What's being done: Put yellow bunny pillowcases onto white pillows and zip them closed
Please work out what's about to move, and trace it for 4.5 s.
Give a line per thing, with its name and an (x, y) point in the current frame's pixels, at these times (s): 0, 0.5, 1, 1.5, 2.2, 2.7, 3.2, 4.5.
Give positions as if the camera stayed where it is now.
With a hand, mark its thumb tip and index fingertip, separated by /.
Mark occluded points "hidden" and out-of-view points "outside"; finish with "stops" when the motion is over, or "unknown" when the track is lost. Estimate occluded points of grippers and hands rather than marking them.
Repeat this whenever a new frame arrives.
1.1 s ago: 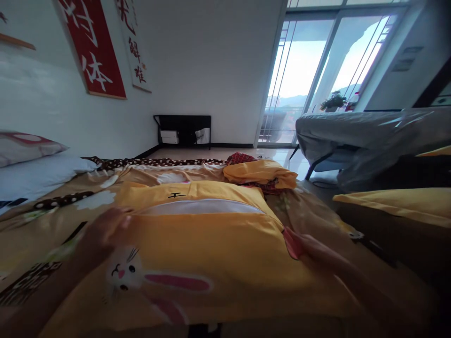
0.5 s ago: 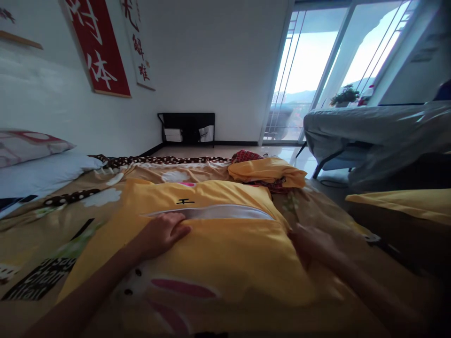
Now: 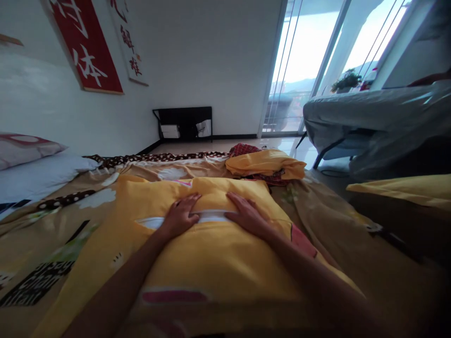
pillow in yellow bunny pillowcase: (206, 248) (202, 246) (200, 245) (201, 219) (208, 245) (200, 249) (194, 244) (189, 254)
left hand: (195, 215)/(200, 196) (161, 210)/(162, 197) (145, 219)/(153, 201) (112, 183)/(133, 176) (143, 218)/(156, 210) (243, 237)/(246, 226) unknown
right hand: (225, 215)/(226, 196) (258, 218)/(260, 203) (259, 218)/(258, 204) (281, 176)/(270, 159) (270, 213)/(264, 201) (252, 230)/(241, 226) (274, 217)/(269, 219) (276, 232)/(268, 230)

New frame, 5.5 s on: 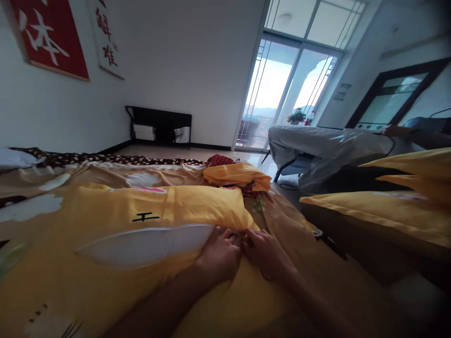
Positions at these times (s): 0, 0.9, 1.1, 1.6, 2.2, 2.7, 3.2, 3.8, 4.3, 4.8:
pillow in yellow bunny pillowcase: (159, 274) (155, 278) (154, 280) (154, 280) (166, 258) (168, 251) (168, 250) (168, 251) (170, 248) (173, 247)
left hand: (244, 253)/(243, 246) (244, 262)/(246, 254) (246, 265)/(248, 254) (248, 266)/(249, 260) (242, 227)/(238, 234) (253, 236)/(254, 236) (250, 236)/(249, 239) (249, 233)/(248, 237) (249, 220)/(246, 220) (243, 223)/(245, 217)
right hand: (248, 241)/(243, 241) (257, 247)/(246, 251) (256, 250)/(247, 257) (254, 252)/(249, 256) (265, 248)/(255, 242) (263, 248)/(254, 249) (258, 245)/(252, 247) (257, 246)/(251, 247) (256, 226)/(251, 222) (256, 226)/(252, 230)

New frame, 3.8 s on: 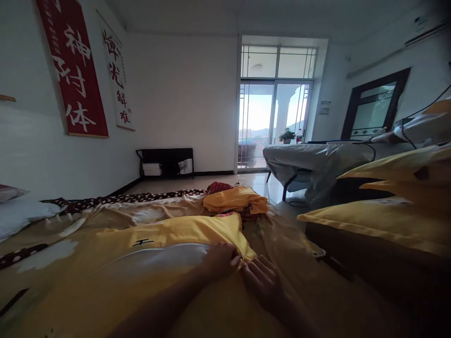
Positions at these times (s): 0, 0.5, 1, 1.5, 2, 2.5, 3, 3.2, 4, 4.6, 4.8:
left hand: (239, 259)/(240, 264) (237, 246)/(237, 246) (233, 249)/(235, 243) (221, 242)/(221, 246) (205, 248)/(209, 248) (207, 244)/(208, 249) (198, 247)/(197, 254) (193, 248)/(191, 256) (170, 251)/(165, 261) (154, 256)/(152, 266) (152, 256)/(151, 265)
right hand: (246, 272)/(241, 274) (244, 251)/(240, 247) (245, 251)/(243, 257) (246, 252)/(244, 257) (226, 252)/(220, 239) (220, 257)/(221, 268) (220, 261)/(222, 274) (224, 260)/(213, 261) (216, 270)/(199, 264) (172, 269)/(167, 265) (161, 268)/(163, 273)

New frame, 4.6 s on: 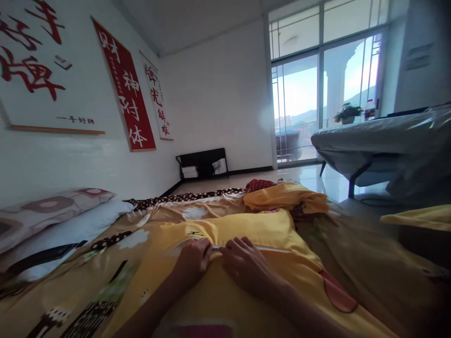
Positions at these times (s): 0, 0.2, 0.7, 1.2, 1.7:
left hand: (210, 247)/(210, 256) (209, 247)/(209, 255) (186, 251)/(184, 261) (164, 253)/(160, 265) (156, 257)/(157, 264)
right hand: (228, 260)/(223, 257) (218, 258)/(221, 263) (220, 269)/(225, 277) (222, 269)/(227, 280) (225, 267)/(227, 280)

